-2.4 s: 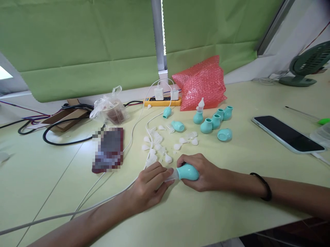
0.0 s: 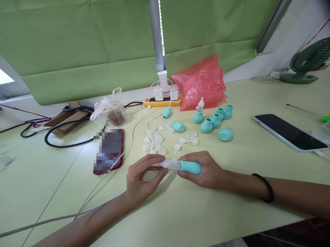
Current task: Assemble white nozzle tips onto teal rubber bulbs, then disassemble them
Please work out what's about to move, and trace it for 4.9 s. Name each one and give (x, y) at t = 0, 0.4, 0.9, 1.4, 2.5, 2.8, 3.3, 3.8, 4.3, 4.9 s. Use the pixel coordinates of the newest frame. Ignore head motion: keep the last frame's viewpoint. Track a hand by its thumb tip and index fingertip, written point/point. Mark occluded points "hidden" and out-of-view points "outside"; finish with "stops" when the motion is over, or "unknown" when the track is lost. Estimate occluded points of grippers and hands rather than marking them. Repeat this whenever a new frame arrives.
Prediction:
teal rubber bulb: (191, 167) (191, 165) (191, 168) (194, 166) (193, 169) (193, 169) (193, 169) (188, 166) (192, 158) (211, 102)
clear plastic connector tube: (175, 165) (174, 163) (175, 166) (179, 171) (180, 172) (180, 173) (180, 173) (172, 167) (182, 153) (218, 98)
white nozzle tip: (165, 163) (167, 163) (165, 165) (171, 174) (172, 174) (172, 174) (172, 175) (162, 169) (174, 149) (226, 93)
left hand: (166, 170)/(168, 161) (166, 170)/(171, 162) (168, 172)/(167, 162) (171, 180)/(174, 172) (171, 181)/(178, 173) (171, 181)/(178, 175) (171, 181)/(177, 177) (169, 173)/(169, 165) (162, 178)/(157, 148) (166, 179)/(176, 161)
right hand: (181, 172)/(180, 170) (181, 171)/(180, 169) (182, 173)/(181, 170) (189, 179)/(186, 174) (187, 181)/(184, 177) (187, 182)/(184, 177) (187, 182)/(183, 176) (180, 174)/(174, 164) (185, 162)/(184, 152) (216, 100)/(226, 80)

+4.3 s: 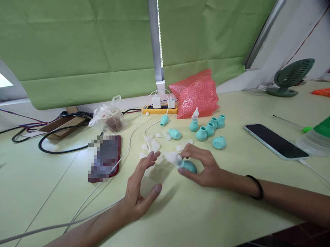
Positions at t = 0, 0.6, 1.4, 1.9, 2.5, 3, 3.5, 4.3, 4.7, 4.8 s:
teal rubber bulb: (188, 166) (205, 112) (202, 122) stops
clear plastic connector tube: (178, 161) (212, 109) (204, 115) stops
white nozzle tip: (170, 157) (218, 105) (204, 111) stops
clear plastic connector tube: hidden hidden hidden hidden hidden (166, 159) (165, 162) (171, 171) stops
small white valve cap: (174, 154) (174, 154) (174, 154) (174, 154) (174, 154) hidden hidden (170, 166) stops
left hand: (158, 185)/(155, 156) (162, 187)/(172, 169) (164, 189)/(177, 175) (165, 191)/(178, 181) (164, 186)/(172, 166) (164, 185)/(171, 168) (163, 185)/(172, 169) (165, 187)/(177, 179) stops
right hand: (181, 169)/(180, 160) (209, 111)/(218, 93) (204, 117)/(200, 105) (208, 118)/(213, 105) (177, 165)/(167, 157) (176, 163)/(175, 163) (176, 170)/(172, 170) (176, 169)/(170, 170) (178, 170)/(168, 169) (178, 171)/(168, 169)

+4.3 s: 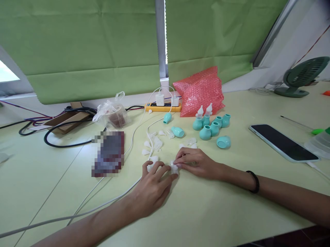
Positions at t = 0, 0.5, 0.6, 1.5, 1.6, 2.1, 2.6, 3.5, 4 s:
clear plastic connector tube: (174, 168) (174, 168) (174, 169) (173, 172) (173, 172) (175, 175) stops
small white valve cap: (174, 163) (174, 165) (174, 166) (174, 168) (174, 168) (174, 170) (174, 171) (173, 171) hidden
left hand: (168, 184)/(180, 177) (169, 186)/(179, 178) (169, 186)/(178, 178) (167, 183)/(176, 178) (166, 184)/(176, 179) (170, 182)/(173, 173) (170, 181)/(175, 170) (169, 180)/(172, 170) (168, 181)/(175, 171)
right hand: (179, 166)/(174, 167) (181, 167)/(171, 166) (182, 168)/(172, 166) (180, 172)/(177, 171) (180, 172)/(178, 172) (180, 181)/(171, 169) (179, 182)/(176, 170) (180, 183)/(177, 174) (179, 184)/(177, 178)

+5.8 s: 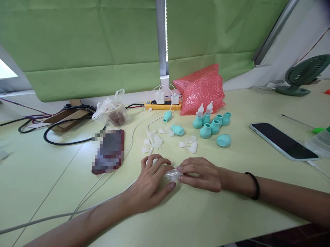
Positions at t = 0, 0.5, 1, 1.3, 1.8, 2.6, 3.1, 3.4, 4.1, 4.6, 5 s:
teal rubber bulb: (205, 131) (205, 131) (205, 131) (205, 131) (205, 131) (206, 128) (187, 159) (181, 172) (189, 178) stops
clear plastic connector tube: (173, 176) (173, 174) (172, 176) (172, 176) (173, 177) (170, 174) (169, 171) (165, 172) (172, 179) (172, 181) (174, 181)
left hand: (172, 183)/(176, 173) (171, 181)/(176, 173) (172, 183)/(175, 175) (170, 183)/(174, 176) (170, 183)/(174, 176) (170, 181)/(169, 172) (170, 178)/(169, 170) (166, 176)/(164, 175) (172, 187)/(171, 183) stops
right hand: (184, 180)/(181, 180) (186, 180)/(180, 179) (185, 180)/(177, 179) (183, 179)/(177, 180) (185, 175)/(183, 169) (201, 128)/(208, 125) (185, 159)/(192, 152) (177, 186)/(175, 172) (186, 177)/(183, 178) (186, 179)/(184, 180) (186, 183)/(188, 184)

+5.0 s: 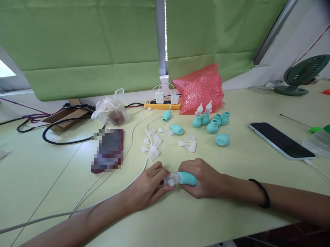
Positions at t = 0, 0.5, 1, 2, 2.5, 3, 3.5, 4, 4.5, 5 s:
teal rubber bulb: (188, 179) (190, 183) (191, 190) (186, 169) (186, 168) (186, 171) (186, 174) (186, 175) (186, 177) (187, 173)
clear plastic connector tube: (173, 180) (177, 186) (180, 194) (175, 164) (173, 164) (175, 167) (172, 171) (172, 171) (173, 173) (173, 167)
white nozzle tip: hidden hidden hidden (151, 154) (154, 154) (163, 162) (163, 167) (163, 166) (164, 169) (165, 162)
small white valve cap: (171, 183) (174, 190) (178, 200) (171, 166) hidden hidden hidden hidden hidden hidden
left hand: (172, 187)/(170, 184) (176, 191)/(167, 192) (173, 191)/(168, 191) (144, 152)/(149, 150) (154, 155)/(160, 148) (165, 165)/(166, 158) (165, 170)/(166, 163) (166, 172)/(167, 162) (166, 176)/(169, 167) (165, 163)/(170, 163)
right hand: (185, 181)/(187, 183) (190, 195)/(197, 191) (190, 214)/(194, 206) (173, 172)/(179, 175) (173, 172)/(181, 175) (173, 174)/(181, 177) (173, 177)/(181, 179) (172, 179)/(181, 180) (173, 181)/(179, 181) (172, 175)/(178, 179)

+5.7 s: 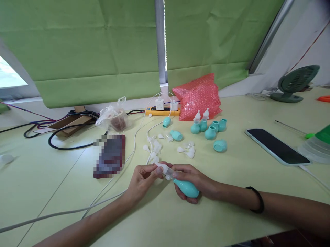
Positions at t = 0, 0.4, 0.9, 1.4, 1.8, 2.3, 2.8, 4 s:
teal rubber bulb: (187, 187) (197, 135) (198, 132) (196, 134) stops
clear plastic connector tube: (171, 174) (199, 121) (200, 124) (197, 127) stops
white nozzle tip: (163, 167) (201, 110) (202, 120) (199, 122) stops
clear plastic connector tube: hidden hidden hidden hidden hidden hidden (169, 172) (161, 168)
left hand: (163, 169)/(168, 178) (167, 176)/(173, 172) (166, 178)/(174, 178) (166, 177)/(173, 177) (161, 180)/(170, 180) (157, 178)/(168, 169) (163, 176)/(168, 169) (159, 170)/(159, 166)
right hand: (171, 172)/(170, 182) (196, 124)/(195, 124) (198, 127)/(200, 117) (198, 126)/(201, 118) (182, 156)/(181, 151) (190, 151)/(186, 152) (194, 166)/(192, 170) (178, 203)/(175, 204)

